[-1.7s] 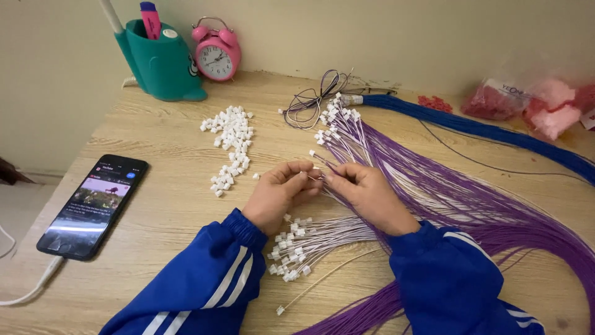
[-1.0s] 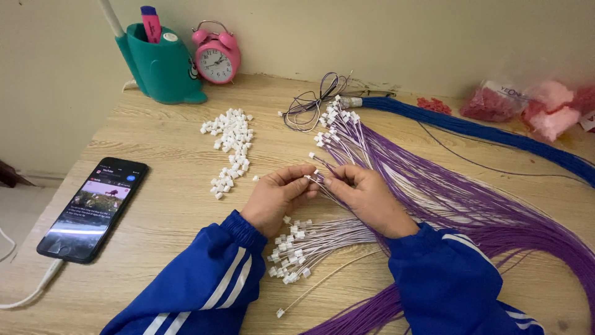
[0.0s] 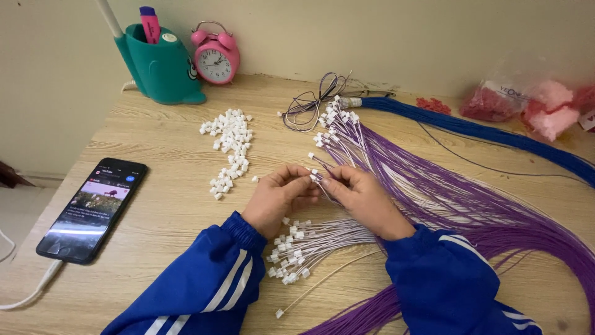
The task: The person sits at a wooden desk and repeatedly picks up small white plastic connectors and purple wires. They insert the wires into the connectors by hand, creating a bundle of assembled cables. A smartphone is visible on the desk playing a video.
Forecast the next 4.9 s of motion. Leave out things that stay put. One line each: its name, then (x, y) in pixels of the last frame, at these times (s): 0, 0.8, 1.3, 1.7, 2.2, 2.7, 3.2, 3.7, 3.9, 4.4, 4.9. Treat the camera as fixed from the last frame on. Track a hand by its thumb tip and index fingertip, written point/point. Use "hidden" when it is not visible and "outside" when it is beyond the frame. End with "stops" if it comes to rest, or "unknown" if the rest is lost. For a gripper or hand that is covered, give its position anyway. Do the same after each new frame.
small bunch of purple wires: (332, 175) (332, 175) (332, 177) (331, 178) (332, 178) (332, 180) (331, 184) (328, 185) (333, 184) (329, 195) (327, 195)
left hand: (311, 179)/(310, 174) (308, 177)/(308, 166) (309, 181)/(309, 168) (308, 182)/(308, 168) (307, 180)/(308, 168) (308, 180)/(308, 168) (309, 183)/(307, 171) (312, 182)/(310, 172) (310, 177)/(308, 168) (306, 178)/(304, 170) (306, 172)/(323, 181)
right hand: (324, 183)/(320, 182) (327, 182)/(322, 185) (323, 185)/(323, 187) (323, 188)/(324, 186) (322, 185)/(326, 182) (323, 187)/(326, 184) (322, 189)/(325, 186) (319, 185)/(322, 184) (333, 169)/(330, 170) (327, 230)/(327, 221) (328, 223)/(334, 215)

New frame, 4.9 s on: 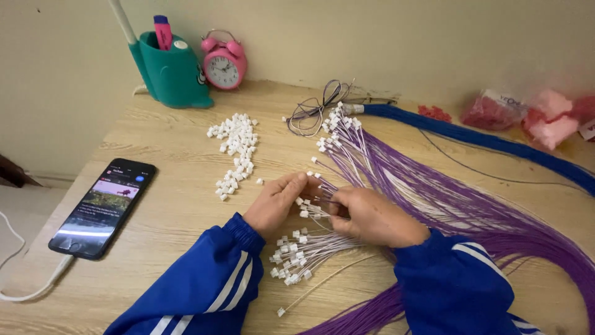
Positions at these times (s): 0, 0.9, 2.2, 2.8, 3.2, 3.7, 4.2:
white wire with white connector: (305, 205) (312, 179) (322, 175) (317, 175) (320, 175) stops
small bunch of purple wires: (330, 197) (329, 182) (333, 174) (339, 170) stops
left hand: (310, 175)/(326, 184) (314, 182)/(317, 172) (326, 179)/(323, 173) (316, 181)/(321, 163) (319, 182)/(320, 169) stops
right hand: (330, 225)/(336, 217) (325, 192)/(329, 186) (332, 174)/(327, 176) (338, 176)/(337, 175) stops

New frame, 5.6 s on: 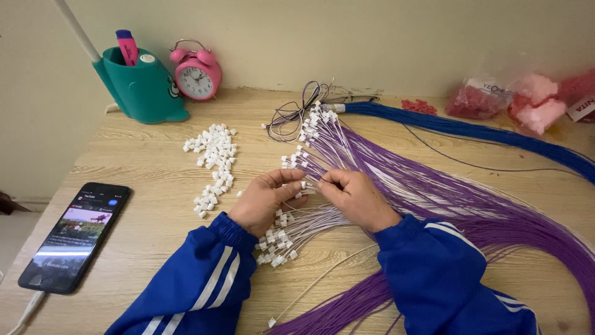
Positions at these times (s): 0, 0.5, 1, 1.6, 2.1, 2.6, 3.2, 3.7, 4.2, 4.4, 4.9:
white wire with white connector: (305, 185) (306, 188) (307, 187) (307, 187) (306, 187) (306, 187) (307, 188) (307, 188) (314, 169) (304, 165) hidden
small bunch of purple wires: (322, 181) (322, 184) (323, 185) (322, 183) (322, 182) (322, 184) (322, 185) (320, 185) (329, 173) (327, 170) (314, 182)
right hand: (320, 184)/(321, 193) (320, 187)/(323, 197) (319, 192)/(324, 196) (317, 190)/(320, 189) (318, 189)/(321, 186) (316, 190)/(319, 187) (317, 191)/(320, 189) (314, 191)/(317, 189) (328, 174)/(325, 172) (329, 169)/(324, 165) (315, 186)/(313, 181)

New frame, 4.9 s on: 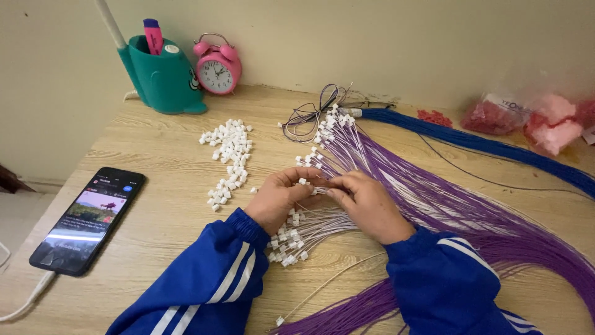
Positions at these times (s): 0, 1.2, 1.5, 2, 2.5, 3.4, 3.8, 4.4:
white wire with white connector: (304, 181) (313, 177) (315, 173) (317, 179) stops
small bunch of purple wires: (329, 184) (337, 180) (336, 178) (342, 169) (332, 180) (335, 182) stops
left hand: (315, 191)/(320, 174) (313, 176)/(316, 172) (312, 179)/(312, 168) (314, 177)/(319, 171) (315, 181)/(318, 172) stops
right hand: (331, 189)/(328, 184) (339, 184)/(340, 187) (339, 181)/(338, 185) (349, 166)/(341, 170) (332, 183)/(329, 180) (337, 185)/(335, 190) stops

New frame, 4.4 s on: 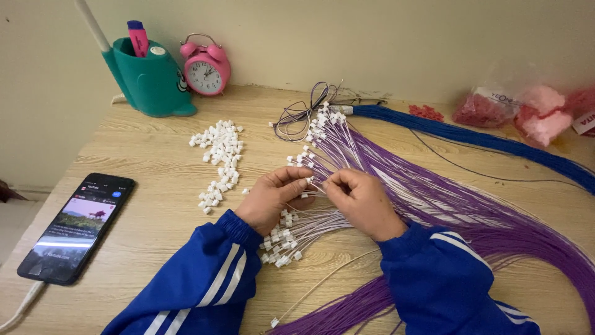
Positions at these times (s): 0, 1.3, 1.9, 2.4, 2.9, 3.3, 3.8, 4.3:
white wire with white connector: (311, 181) (311, 182) (310, 181) (310, 181) (312, 183) (312, 181) (306, 168) hidden
left hand: (307, 183)/(310, 174) (306, 184)/(309, 176) (307, 183)/(310, 175) (309, 184)/(311, 175) (310, 185)/(312, 175) (310, 183)/(312, 173) (306, 177)/(302, 167) (303, 171)/(298, 165)
right hand: (327, 185)/(327, 191) (320, 188)/(322, 192) (318, 185)/(321, 191) (321, 186)/(321, 191) (318, 187)/(318, 192) (324, 180)/(318, 179) (329, 191)/(320, 185) (328, 191)/(324, 188)

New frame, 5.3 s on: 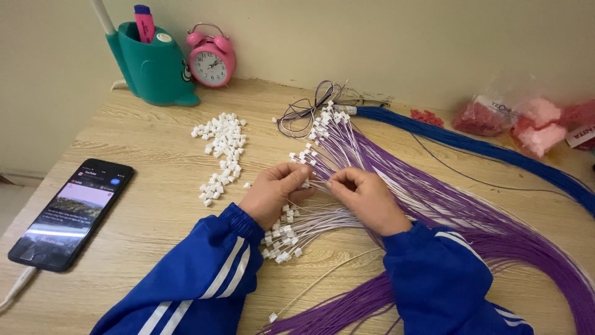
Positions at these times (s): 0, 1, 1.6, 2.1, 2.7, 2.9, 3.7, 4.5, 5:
small white plastic connector: (247, 185) (247, 185) (247, 185) (247, 185) hidden hidden hidden (301, 175) (303, 178)
white wire with white connector: (311, 177) (312, 174) (311, 173) (309, 195) (289, 198) (289, 198) hidden hidden hidden
small bunch of purple wires: (330, 182) (335, 178) (333, 177) (329, 176) (319, 181) stops
left hand: (307, 169)/(310, 170) (306, 174)/(311, 166) (305, 173)/(309, 167) (306, 191)/(313, 176) (274, 204)/(289, 170) (251, 192)/(268, 160) (253, 186)/(249, 182) (296, 170)/(303, 170) (298, 171)/(304, 171)
right hand: (330, 185)/(328, 184) (336, 180)/(334, 180) (333, 179)/(330, 176) (329, 180)/(324, 178) (321, 184)/(317, 182) stops

